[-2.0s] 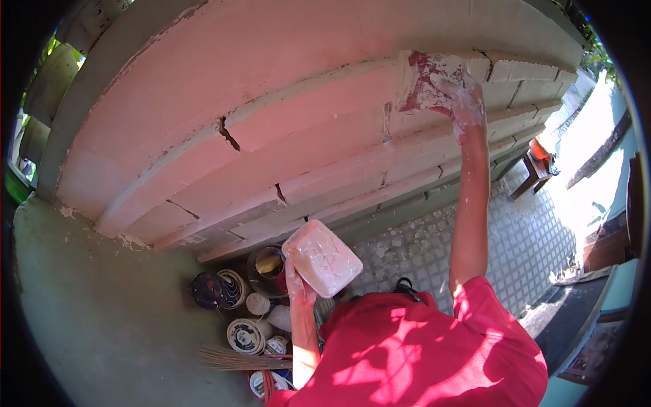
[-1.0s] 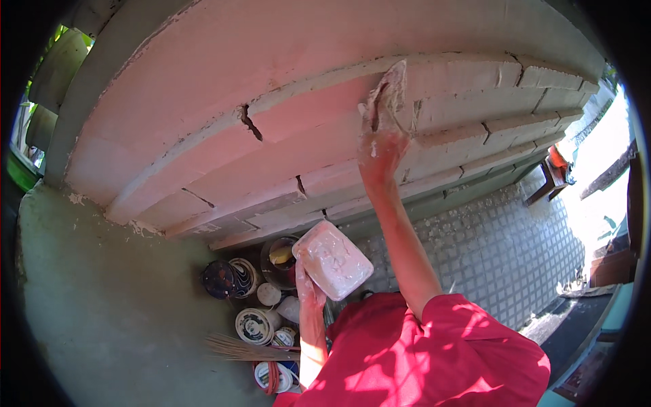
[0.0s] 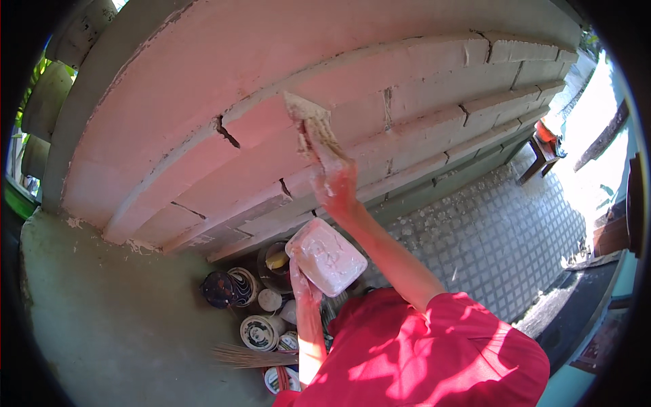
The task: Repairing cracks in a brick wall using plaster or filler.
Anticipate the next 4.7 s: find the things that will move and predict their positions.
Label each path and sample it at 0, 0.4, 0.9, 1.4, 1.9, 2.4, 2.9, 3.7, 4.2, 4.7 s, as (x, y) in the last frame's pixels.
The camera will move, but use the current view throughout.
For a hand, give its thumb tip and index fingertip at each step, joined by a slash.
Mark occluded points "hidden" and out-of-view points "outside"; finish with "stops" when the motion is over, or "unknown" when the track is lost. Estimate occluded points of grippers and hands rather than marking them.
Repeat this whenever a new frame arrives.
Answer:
red plaster-coated scraper: (309, 122) (381, 83) (376, 83) (353, 113) (350, 113) (348, 122) (348, 113) (314, 140) (294, 152) (306, 158)
rectangular plastic tub of filler: (327, 257) (326, 260) (336, 249) (339, 249) (329, 256) (328, 257) (331, 257) (324, 263) (315, 269) (316, 270)
left hand: (291, 254)/(304, 241) (291, 259)/(303, 245) (301, 246)/(313, 234) (305, 245)/(316, 232) (294, 255)/(307, 241) (293, 256)/(306, 242) (297, 256)/(308, 242) (288, 262)/(302, 249) (279, 268)/(294, 254) (282, 269)/(295, 257)
right hand: (318, 150)/(315, 123) (381, 106)/(378, 84) (390, 108)/(377, 90) (360, 130)/(350, 114) (373, 139)/(350, 112) (361, 143)/(343, 131) (361, 137)/(343, 119) (326, 159)/(309, 148) (305, 173)/(288, 161) (324, 176)/(306, 162)

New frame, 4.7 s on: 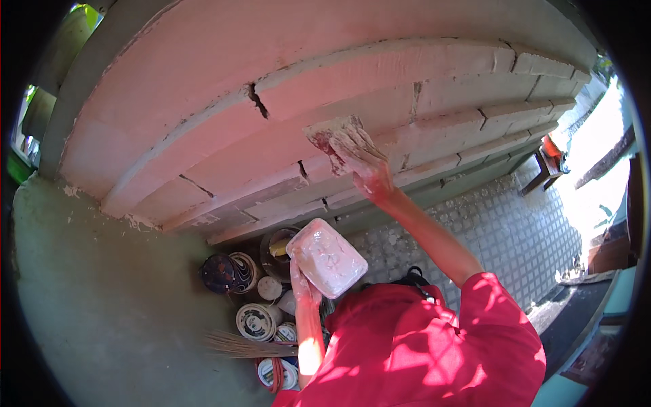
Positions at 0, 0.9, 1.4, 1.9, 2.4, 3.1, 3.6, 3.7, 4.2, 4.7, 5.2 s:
red plaster-coated scraper: (335, 139) (403, 102) (333, 99) (376, 90) (331, 111) (352, 104) (334, 107) (336, 102) (348, 172) (378, 98) (286, 167)
rectangular plastic tub of filler: (328, 258) (327, 260) (327, 261) (321, 265) (312, 270) (306, 278) (309, 276) (311, 275) (317, 269) (349, 253) (344, 271)
right hand: (351, 160)/(335, 143) (397, 114)/(399, 87) (339, 131)/(339, 104) (378, 116)/(377, 87) (334, 146)/(327, 103) (345, 128)/(344, 108) (336, 142)/(327, 101) (336, 141)/(326, 102) (354, 190)/(349, 175) (374, 120)/(374, 107) (303, 185)/(287, 154)

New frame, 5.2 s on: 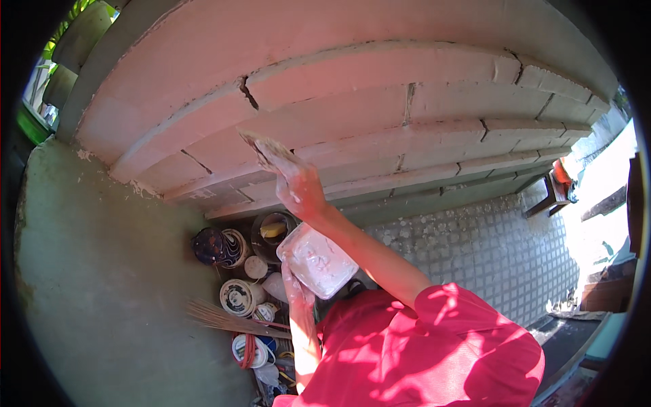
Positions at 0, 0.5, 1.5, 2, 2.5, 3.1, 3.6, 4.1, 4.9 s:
red plaster-coated scraper: (267, 153) (376, 200) (315, 247) (289, 240) (287, 254) (290, 230) (293, 264) (292, 271) (300, 229)
rectangular plastic tub of filler: (318, 258) (351, 241) (320, 253) (314, 257) (313, 253) (317, 253) (315, 251) (315, 248) (309, 234)
left hand: (282, 259)/(296, 246) (311, 236)/(331, 224) (284, 240)/(303, 231) (279, 235)/(300, 229) (279, 229)/(305, 230) (283, 225)/(307, 225) (284, 225)/(306, 226) (284, 225)/(306, 224) (273, 221)/(294, 214)
right hand: (281, 170)/(267, 141) (385, 196)/(382, 192) (322, 241)/(326, 233) (297, 245)/(286, 228) (296, 264)/(288, 254) (298, 236)/(294, 227) (301, 264)/(294, 259) (300, 277)/(300, 268) (306, 228)/(305, 209)

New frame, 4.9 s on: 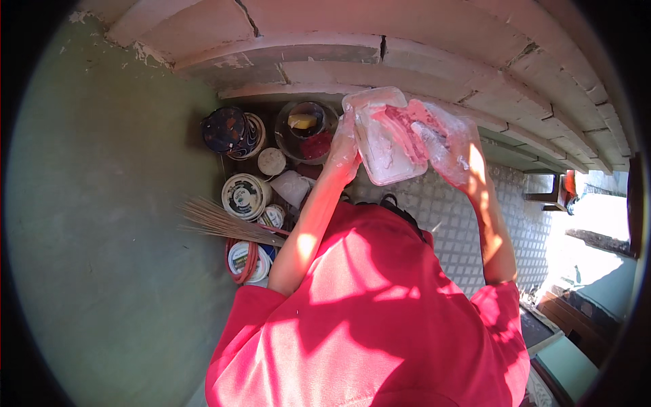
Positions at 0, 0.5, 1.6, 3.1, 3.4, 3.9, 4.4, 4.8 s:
red plaster-coated scraper: (407, 128) (421, 110) (403, 73) (303, 17) (311, 2) (322, 3) (288, 18) (254, 9)
rectangular plastic tub of filler: (384, 136) (385, 117) (375, 86) (286, 114) (285, 123) (290, 136) (285, 140) (280, 146)
left hand: (347, 108)/(367, 108) (344, 93)/(366, 92) (331, 65)/(351, 65) (254, 112)/(272, 104) (251, 120)/(272, 111) (255, 130)/(276, 124) stops
right hand: (420, 130)/(418, 107) (436, 109)/(434, 96) (419, 78)/(416, 69) (297, 32)/(303, 24) (294, 14)/(297, 14) (296, 15)/(306, 8) (279, 34)/(281, 28) (243, 37)/(245, 27)

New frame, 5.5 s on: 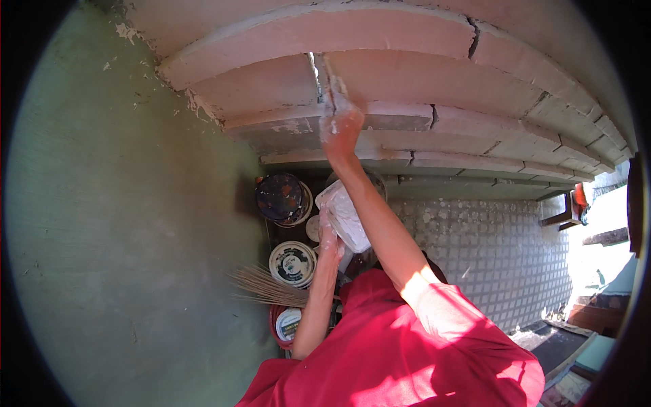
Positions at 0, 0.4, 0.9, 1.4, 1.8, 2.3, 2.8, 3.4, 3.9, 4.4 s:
red plaster-coated scraper: (333, 83) (323, 72) (337, 70) (355, 68) (367, 86) (366, 83) (359, 66) (359, 95) (355, 103) (376, 104)
rectangular plastic tub of filler: (346, 216) (345, 210) (345, 209) (358, 211) (353, 214) (346, 212) (349, 213) (353, 214) (348, 215) (347, 216)
left hand: (322, 204)/(336, 199) (326, 194)/(338, 191) (327, 191)/(339, 187) (327, 199)/(344, 195) (317, 202)/(336, 197) (312, 200)/(332, 194) (313, 203)/(333, 196) (316, 204)/(335, 197) (312, 206)/(332, 199) (311, 208)/(329, 201)
right hand: (333, 97)/(334, 85) (316, 100)/(317, 80) (328, 97)/(331, 81) (345, 94)/(341, 66) (364, 113)/(349, 91) (369, 104)/(349, 84) (358, 97)/(342, 76) (358, 119)/(342, 104) (355, 124)/(339, 109) (386, 104)/(383, 96)

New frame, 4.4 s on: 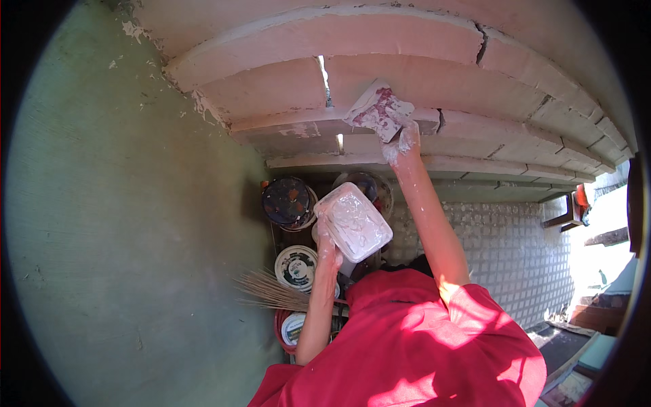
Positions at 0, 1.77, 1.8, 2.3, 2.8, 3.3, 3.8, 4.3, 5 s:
red plaster-coated scraper: (379, 110) (368, 97) (368, 100) (369, 108) (365, 109) (393, 93) (339, 106) (360, 83) (376, 85)
rectangular plastic tub of filler: (353, 222) (354, 223) (353, 223) (350, 222) (351, 222) (348, 226) stops
left hand: (317, 214)/(334, 206) (319, 214)/(336, 206) (318, 215)/(335, 207) (315, 213)/(332, 204) (315, 214)/(333, 206) (311, 218)/(328, 210) (311, 215)/(326, 206) (307, 222)/(323, 212) (310, 221)/(325, 212)
right hand: (390, 110)/(387, 102) (367, 121)/(361, 96) (368, 128)/(362, 102) (370, 132)/(361, 108) (368, 133)/(359, 109) (386, 107)/(391, 90) (347, 125)/(343, 99) (354, 106)/(357, 77) (367, 103)/(374, 76)

